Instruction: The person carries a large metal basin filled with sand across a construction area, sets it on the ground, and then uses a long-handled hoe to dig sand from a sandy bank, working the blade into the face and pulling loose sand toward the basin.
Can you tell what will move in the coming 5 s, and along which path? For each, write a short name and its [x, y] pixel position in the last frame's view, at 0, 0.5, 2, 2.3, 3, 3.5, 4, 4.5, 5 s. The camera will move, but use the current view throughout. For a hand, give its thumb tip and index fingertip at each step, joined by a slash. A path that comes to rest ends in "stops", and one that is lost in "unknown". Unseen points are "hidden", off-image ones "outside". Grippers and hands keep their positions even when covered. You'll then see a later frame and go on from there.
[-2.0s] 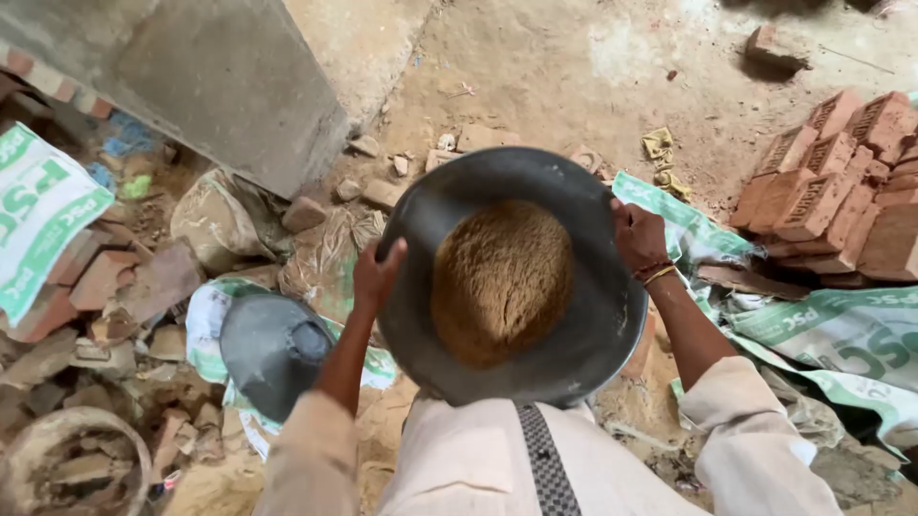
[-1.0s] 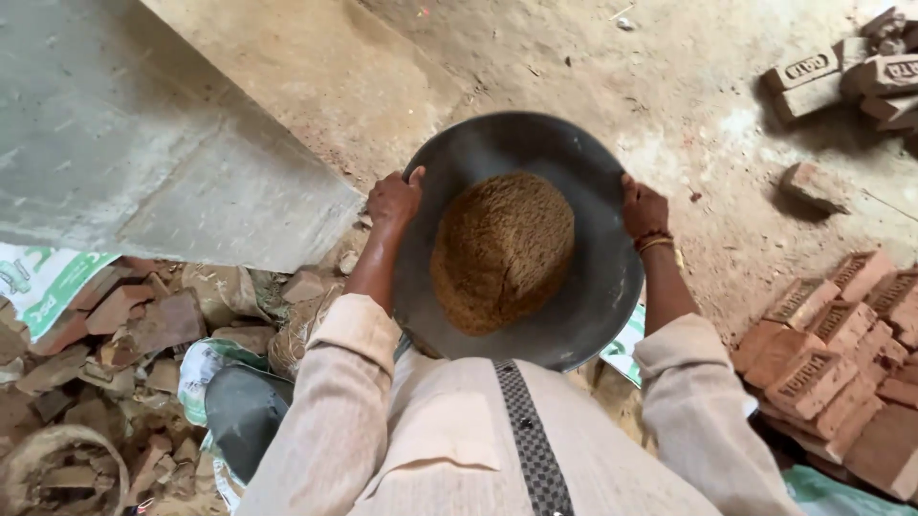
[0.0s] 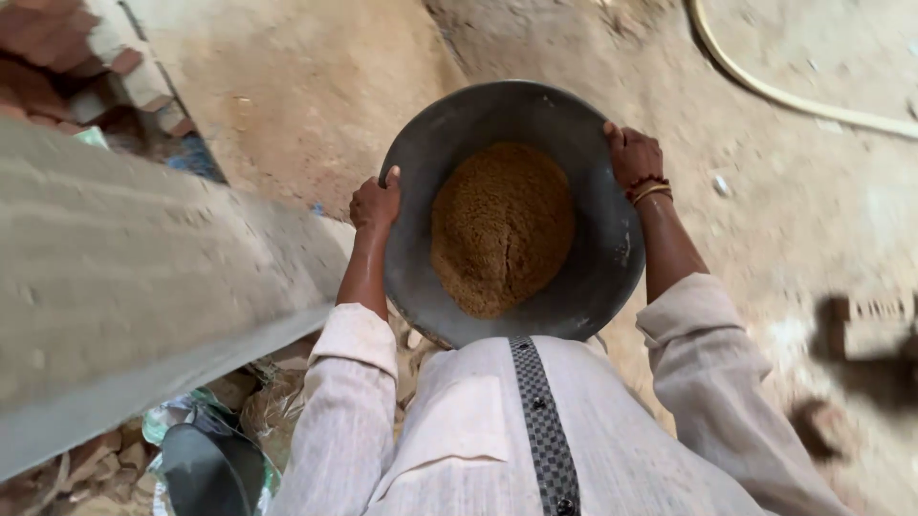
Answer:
large gray metal basin: [512, 215] [436, 51] outside outside outside outside outside outside outside
left hand: [396, 169]/[384, 193] [303, 25]/[295, 62] outside outside outside outside outside outside outside
right hand: [609, 122]/[614, 147] outside outside outside outside outside outside outside outside

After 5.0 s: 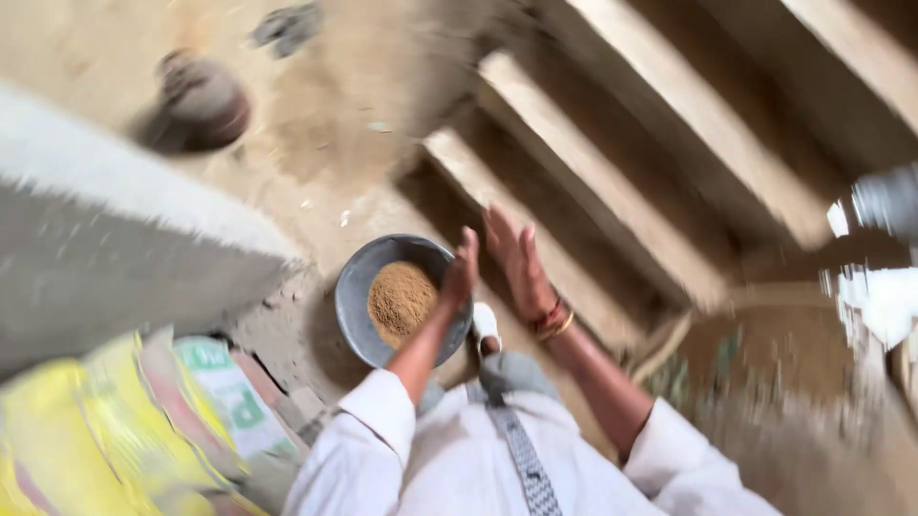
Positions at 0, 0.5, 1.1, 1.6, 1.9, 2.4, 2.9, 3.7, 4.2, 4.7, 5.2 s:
left hand: [464, 231]/[472, 234] [692, 426]/[720, 418] outside outside outside outside outside outside outside outside outside
right hand: [534, 227]/[493, 206] [684, 439]/[680, 408] outside outside outside outside outside outside outside outside outside

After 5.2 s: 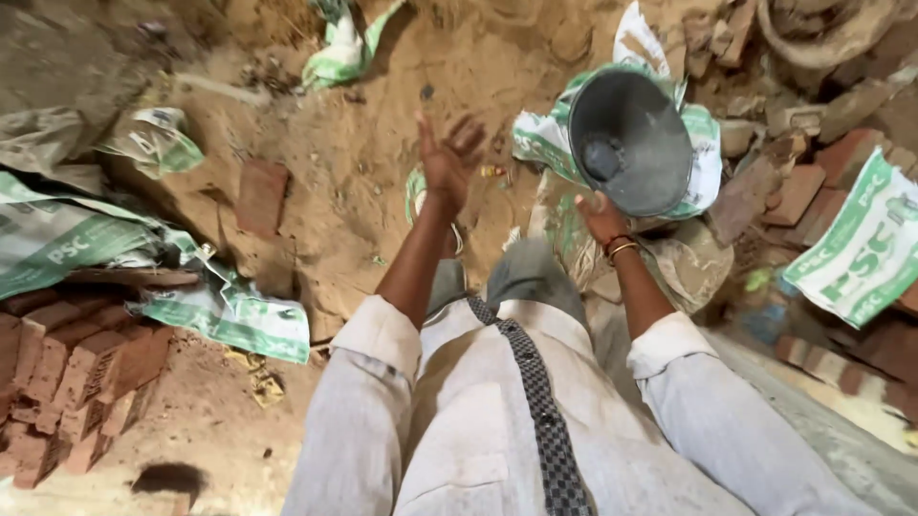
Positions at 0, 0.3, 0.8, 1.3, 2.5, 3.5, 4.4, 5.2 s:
large gray metal basin: [630, 140] [640, 139] [651, 152] [653, 120] outside stops
left hand: [418, 122]/[474, 115] [414, 102]/[455, 110] [419, 74]/[448, 85] outside outside outside outside outside
right hand: [576, 199]/[598, 188] [583, 146]/[595, 153] [590, 170]/[594, 170] [690, 95]/[693, 105] outside outside outside outside

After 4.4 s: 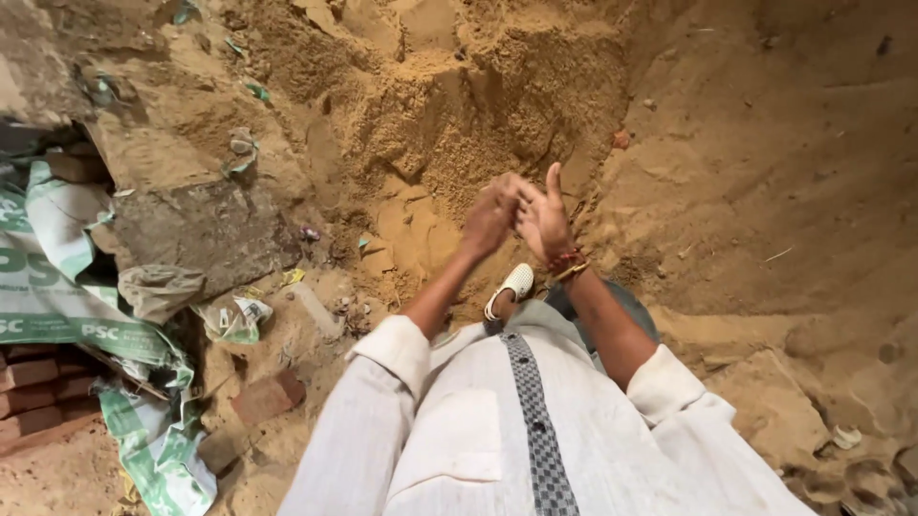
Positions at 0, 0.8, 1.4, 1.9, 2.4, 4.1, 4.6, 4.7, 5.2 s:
long wooden-handled hoe: [529, 215] [529, 215] [542, 174] [523, 127] [544, 134] [542, 208] [527, 218] [520, 215] [519, 231]
left hand: [514, 188]/[515, 207] [536, 202]/[529, 217] [503, 145]/[506, 164] [534, 98]/[541, 118] [562, 113]/[564, 129] [578, 206]/[577, 213] [567, 225]/[568, 237] [559, 225]/[554, 235] [532, 221]/[529, 234]
right hand: [562, 165]/[498, 177] [528, 196]/[515, 203] [551, 156]/[552, 157] [576, 173]/[575, 154] [653, 230]/[649, 198] [604, 268]/[608, 265] [549, 247]/[561, 248] [540, 240]/[550, 243] [546, 293]/[562, 273]

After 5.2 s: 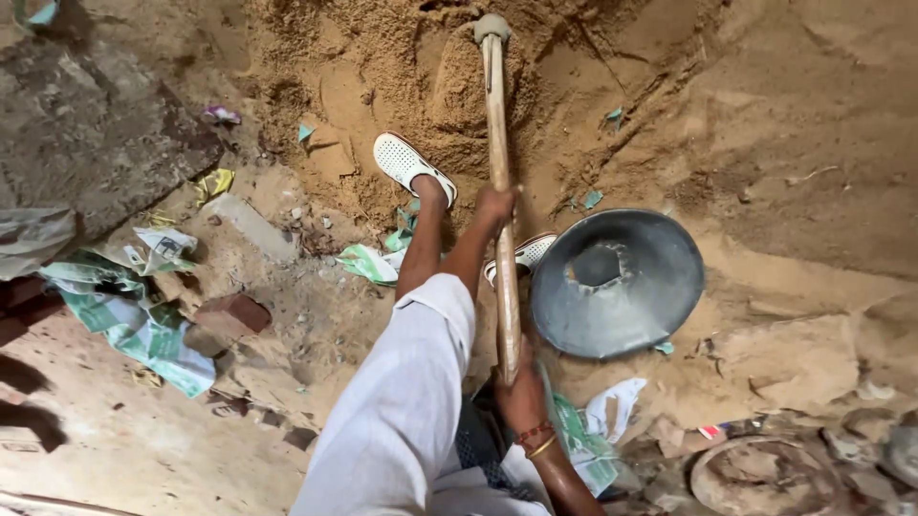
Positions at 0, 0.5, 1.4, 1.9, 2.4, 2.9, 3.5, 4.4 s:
long wooden-handled hoe: [501, 201] [474, 151] [555, 266] [566, 339] [602, 394] [563, 140] [532, 286] [565, 335]
left hand: [521, 188]/[514, 206] [502, 158]/[494, 170] [577, 270]/[570, 279] [560, 210]/[551, 227] [629, 331]/[617, 349] [579, 149]/[566, 167] [553, 301]/[547, 312] [578, 245]/[577, 265]
right hand: [499, 368]/[529, 334] [530, 351]/[552, 314] [562, 367]/[558, 350] [574, 426]/[576, 404] outside [560, 284]/[581, 264] [520, 364]/[525, 351] [575, 493]/[587, 475]

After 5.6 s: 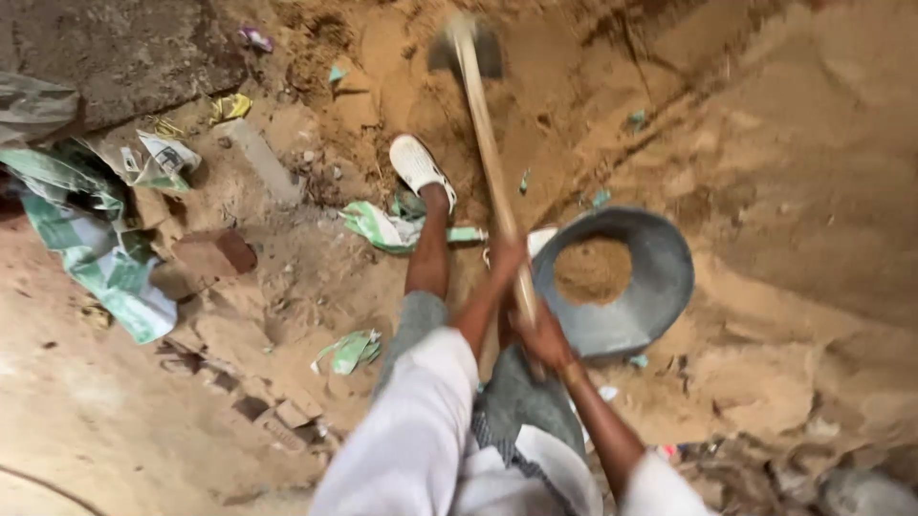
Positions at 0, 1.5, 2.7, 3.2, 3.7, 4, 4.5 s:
long wooden-handled hoe: [498, 198] [580, 362] [563, 203] [553, 254] [580, 327] [586, 356] [588, 264]
left hand: [528, 238]/[527, 252] [608, 307]/[592, 317] [579, 270]/[558, 266] [563, 269]/[563, 276] [584, 221]/[578, 232] [597, 280]/[585, 298] [605, 226]/[593, 239]
right hand: [513, 316]/[522, 298] [567, 495]/[581, 485] [541, 334]/[544, 323] [541, 293]/[538, 286] [588, 405]/[585, 385] [594, 508]/[606, 482] [580, 409]/[593, 393]

